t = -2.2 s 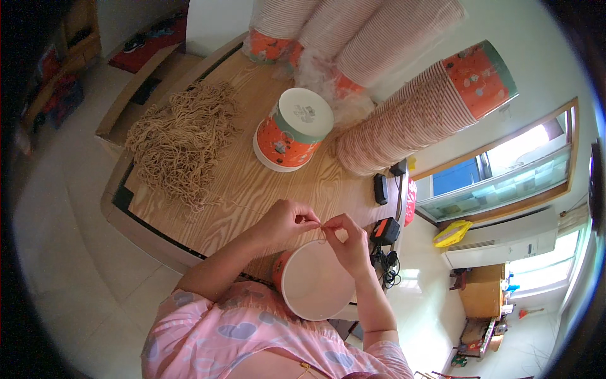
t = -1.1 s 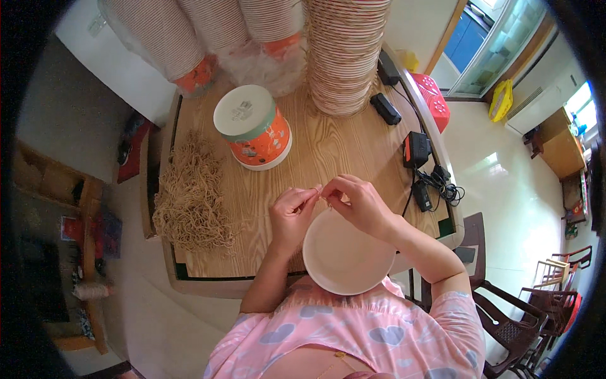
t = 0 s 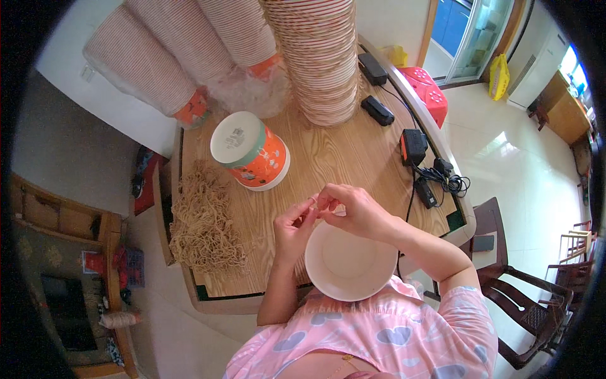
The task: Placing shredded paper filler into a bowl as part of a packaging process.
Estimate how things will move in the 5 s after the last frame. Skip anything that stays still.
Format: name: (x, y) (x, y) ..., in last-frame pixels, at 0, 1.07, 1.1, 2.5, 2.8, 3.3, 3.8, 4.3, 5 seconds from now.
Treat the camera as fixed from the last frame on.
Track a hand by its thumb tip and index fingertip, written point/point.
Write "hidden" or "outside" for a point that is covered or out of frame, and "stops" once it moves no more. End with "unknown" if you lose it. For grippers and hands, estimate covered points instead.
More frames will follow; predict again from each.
orange paper bucket with white interior: (350, 258) (350, 257) (350, 257) (367, 230) stops
left hand: (314, 211)/(313, 196) (303, 209)/(299, 195) (301, 208)/(295, 193) (302, 214)/(308, 210) (300, 210)/(313, 212) (304, 215)/(308, 217) (302, 213)/(306, 208) (307, 218)/(302, 200) (315, 222)/(310, 195)

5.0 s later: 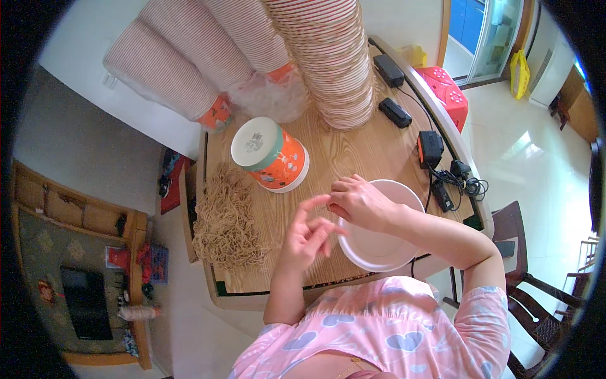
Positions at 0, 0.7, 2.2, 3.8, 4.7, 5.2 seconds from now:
piece of tan twine: (330, 210) (327, 227) (330, 207) (327, 209) (329, 211) (333, 208)
left hand: (328, 223)/(324, 198) (325, 219)/(326, 217) (326, 204)/(329, 200) (324, 204)/(328, 201) (334, 211)/(335, 208) (333, 208)/(333, 206)
right hand: (333, 210)/(334, 206) (333, 211)/(335, 207) (340, 200)/(335, 196) (337, 206)/(335, 204) stops

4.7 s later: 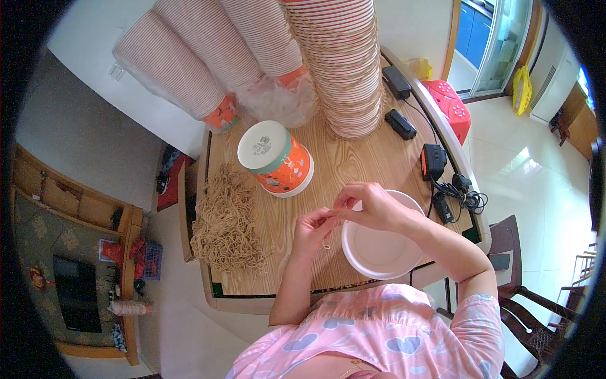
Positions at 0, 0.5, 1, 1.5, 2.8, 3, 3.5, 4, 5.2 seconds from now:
right hand: (338, 214)/(341, 208) (342, 215)/(343, 207) (344, 208)/(342, 200) (340, 211)/(336, 201) (343, 202)/(342, 188) (343, 205)/(344, 190) (345, 201)/(342, 184) (345, 205)/(344, 202) (344, 210)/(341, 197)

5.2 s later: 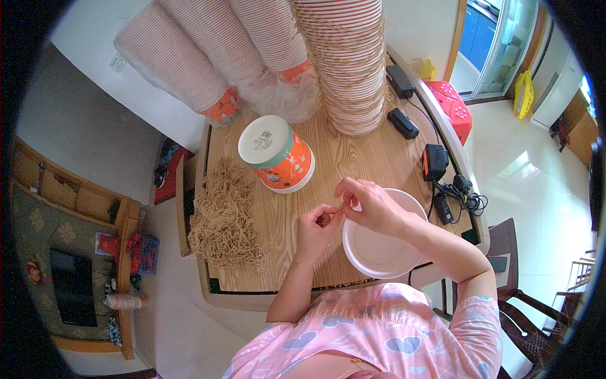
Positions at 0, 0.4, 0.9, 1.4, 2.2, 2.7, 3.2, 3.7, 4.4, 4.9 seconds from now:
piece of tan twine: (341, 208) (340, 210) (343, 205) (342, 208) (338, 208) (337, 203) (342, 209) (343, 203) (349, 199) (350, 200)
left hand: (339, 212)/(338, 213) (339, 213)/(338, 214) (342, 215)/(340, 212) (344, 215)/(342, 210) (339, 212)/(337, 208) (335, 209)/(335, 199) (341, 213)/(337, 209) (342, 208)/(339, 207) (348, 204)/(347, 196) (348, 202)/(349, 199)

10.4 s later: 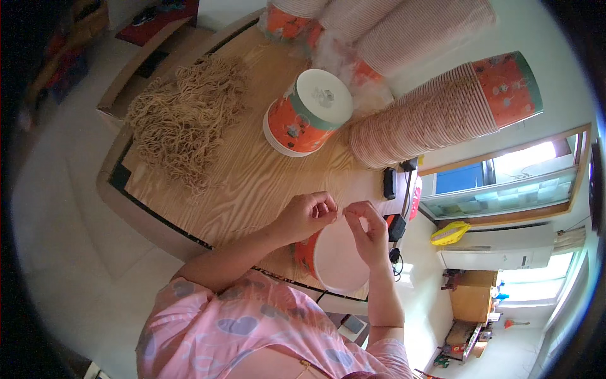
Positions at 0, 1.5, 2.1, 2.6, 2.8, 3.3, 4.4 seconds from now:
piece of tan twine: (339, 213) (324, 204) (325, 210) (325, 216) stops
left hand: (335, 217)/(330, 214) (321, 202)/(321, 200) (316, 213)/(315, 209) (320, 217)/(318, 212) (321, 214)/(320, 211) (329, 218)/(329, 216) (327, 209)/(327, 205)
right hand: (345, 218)/(346, 212) (328, 214)/(332, 208) (337, 209)/(328, 198) (327, 212)/(327, 201) (325, 216)/(326, 213) (340, 221)/(340, 215) (332, 219)/(341, 210)

